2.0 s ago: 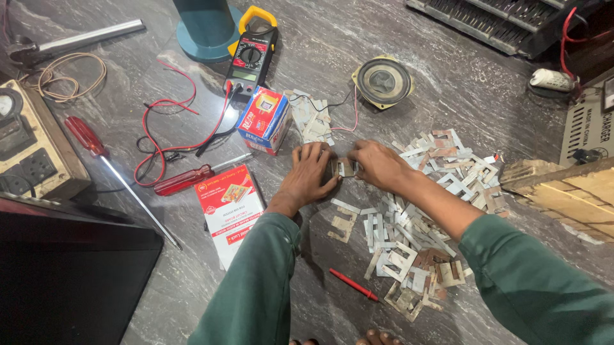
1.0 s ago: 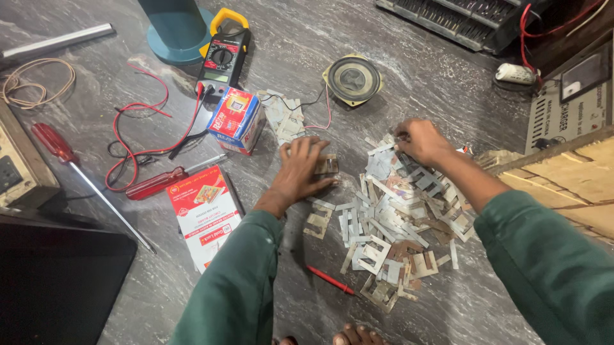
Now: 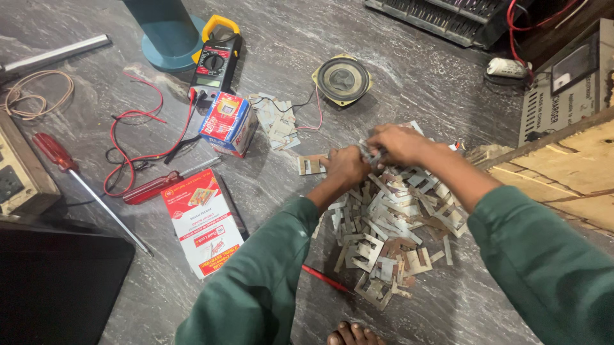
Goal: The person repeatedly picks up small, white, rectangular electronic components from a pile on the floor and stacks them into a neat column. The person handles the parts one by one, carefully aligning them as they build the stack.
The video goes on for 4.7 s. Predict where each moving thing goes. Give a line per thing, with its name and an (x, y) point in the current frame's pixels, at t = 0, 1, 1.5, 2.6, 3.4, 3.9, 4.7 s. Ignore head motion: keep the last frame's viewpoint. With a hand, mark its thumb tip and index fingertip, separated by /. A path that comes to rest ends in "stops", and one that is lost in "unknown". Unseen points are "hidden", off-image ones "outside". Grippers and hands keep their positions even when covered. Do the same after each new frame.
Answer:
stack of E-shaped metal laminations: (311, 165) hidden hidden (297, 164) (296, 167) (308, 168) (304, 167)
white E-shaped lamination: (367, 152) (352, 144) (334, 134) (300, 160) (299, 166) hidden hidden
left hand: (371, 168)/(359, 164) (340, 130)/(345, 130) (323, 124)/(327, 121) (296, 172)/(293, 149) (295, 180)/(294, 154) (294, 160)/(287, 159) (299, 171)/(297, 149)
right hand: (382, 165)/(374, 151) (358, 141)/(352, 137) (341, 155)/(335, 124) (309, 172)/(302, 151) (305, 180)/(301, 156) (322, 178)/(330, 166) (315, 179)/(311, 157)

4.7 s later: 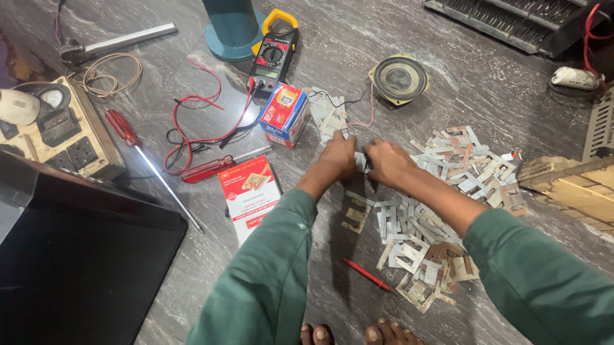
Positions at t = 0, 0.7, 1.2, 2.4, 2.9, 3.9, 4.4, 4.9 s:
beige E-shaped lamination: (356, 215) (356, 215) (356, 215) (355, 164) (353, 162) (360, 162) hidden hidden
left hand: (353, 165)/(352, 144) (347, 168)/(348, 160) (345, 175)/(353, 143) (340, 174)/(348, 146) (339, 169)/(348, 146) (348, 171)/(351, 150) (382, 211)/(393, 196) (428, 224)/(428, 204)
right hand: (370, 175)/(367, 153) (370, 178)/(373, 159) (374, 185)/(369, 158) (360, 181)/(364, 151) (356, 176)/(364, 154) (363, 177)/(362, 152) (406, 216)/(409, 199) (458, 232)/(451, 204)

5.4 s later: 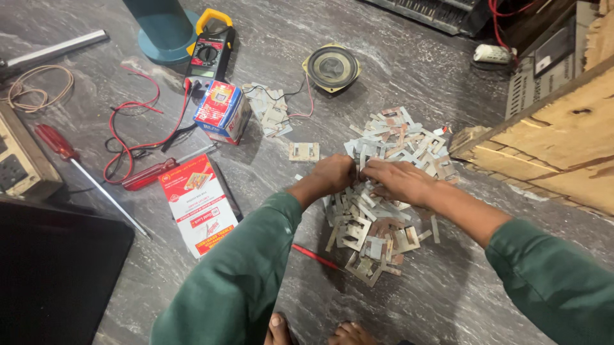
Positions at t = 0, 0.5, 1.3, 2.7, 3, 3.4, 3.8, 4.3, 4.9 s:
grey E-shaped lamination: (362, 163) (359, 153) (348, 141) (335, 139) (328, 139) (322, 145) (334, 150) (337, 152) (313, 153)
off-white E-shaped lamination: hidden hidden hidden hidden (354, 143) (349, 139) (338, 144) (338, 151) (314, 152)
left hand: (355, 176)/(351, 174) (360, 167)/(356, 174) (341, 134)/(340, 139) (331, 132)/(326, 141) (320, 129)/(324, 138) (315, 130)/(321, 136) (320, 122)/(336, 139) (331, 135)/(338, 145) (305, 134)/(315, 147)
right hand: (377, 192)/(364, 169) (371, 156)/(375, 154) (364, 165)/(368, 164) (363, 192)/(361, 180) (359, 137)/(360, 139) (355, 128)/(358, 129) (344, 134)/(349, 132) (334, 160)/(329, 138) (315, 163)/(320, 137)

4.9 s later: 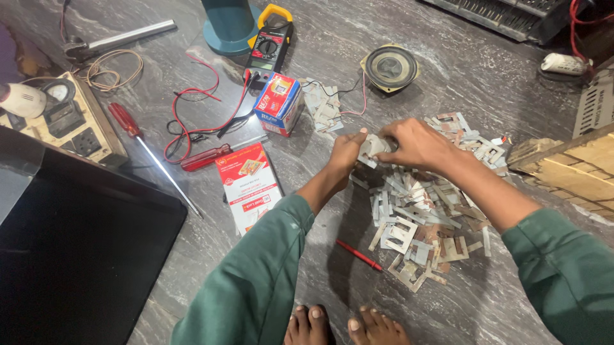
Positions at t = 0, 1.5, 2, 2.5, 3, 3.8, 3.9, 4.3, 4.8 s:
stack of E-shaped metal laminations: hidden (347, 147) (346, 146) (345, 145) (351, 144) (363, 154) (364, 154) (365, 151) (359, 150)
grey E-shaped lamination: (373, 149) (353, 141) hidden hidden hidden hidden hidden hidden hidden
off-white E-shaped lamination: (374, 149) (354, 141) hidden hidden hidden hidden hidden hidden hidden
left hand: (365, 131)/(373, 144) (335, 161)/(332, 126) (340, 156)/(343, 132) (340, 149)/(334, 127) (347, 146)/(344, 139) (369, 172)/(349, 143) (366, 169)/(349, 144) (366, 163)/(351, 143) (364, 166)/(339, 128)
right hand: (378, 159)/(383, 134) (363, 154)/(360, 131) (352, 158)/(352, 137) (351, 159)/(349, 135) (364, 151)/(360, 144) (374, 169)/(349, 131) (371, 166)/(349, 131) (372, 163)/(356, 138) (367, 167)/(371, 130)

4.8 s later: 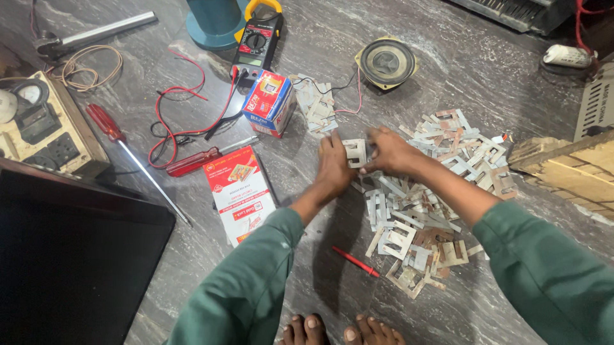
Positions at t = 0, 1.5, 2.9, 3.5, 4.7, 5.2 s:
rust-spotted E-shaped lamination: hidden hidden hidden hidden (452, 100) (418, 89)
left hand: (360, 170)/(333, 130) (344, 160)/(343, 151) (352, 163)/(356, 154) (397, 120)/(398, 113) (417, 152)/(417, 133) (406, 114)/(402, 116)
right hand: (363, 172)/(367, 132) (366, 171)/(345, 139) (373, 156)/(362, 148) (471, 117)/(445, 109) (460, 108)/(453, 102) (434, 87)/(432, 85)

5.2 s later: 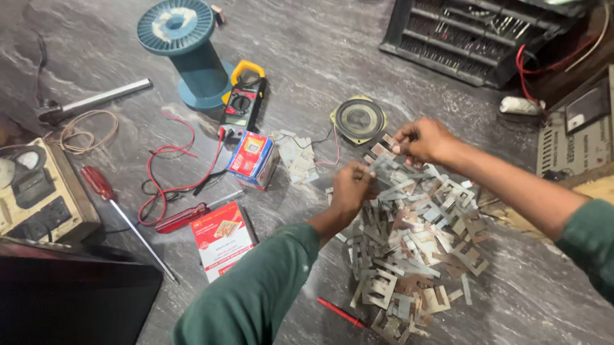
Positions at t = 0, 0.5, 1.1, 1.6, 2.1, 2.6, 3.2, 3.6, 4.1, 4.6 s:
rust-spotted E-shaped lamination: (383, 150) (367, 163) (363, 164) (356, 163) (368, 179) (410, 207) (387, 199) (369, 196) (360, 190) (361, 184)
tan E-shaped lamination: hidden hidden hidden hidden hidden hidden hidden (414, 187) (364, 188) (362, 183)
left hand: (374, 172)/(371, 174) (352, 156)/(358, 156) (353, 161)/(360, 159) (347, 168)/(352, 156) (357, 180)/(357, 173) (401, 209)/(404, 201) (380, 200)/(386, 187) (365, 196)/(361, 187) (344, 186)/(355, 178) (346, 192)/(344, 175)
right hand: (396, 150)/(395, 146) (385, 162)/(388, 157) (378, 165)/(385, 162) (369, 159)/(370, 150) (388, 184)/(387, 175) (480, 250)/(493, 238) (469, 229)/(472, 226) (421, 193)/(424, 190) (376, 196)/(374, 180) (384, 191)/(393, 178)

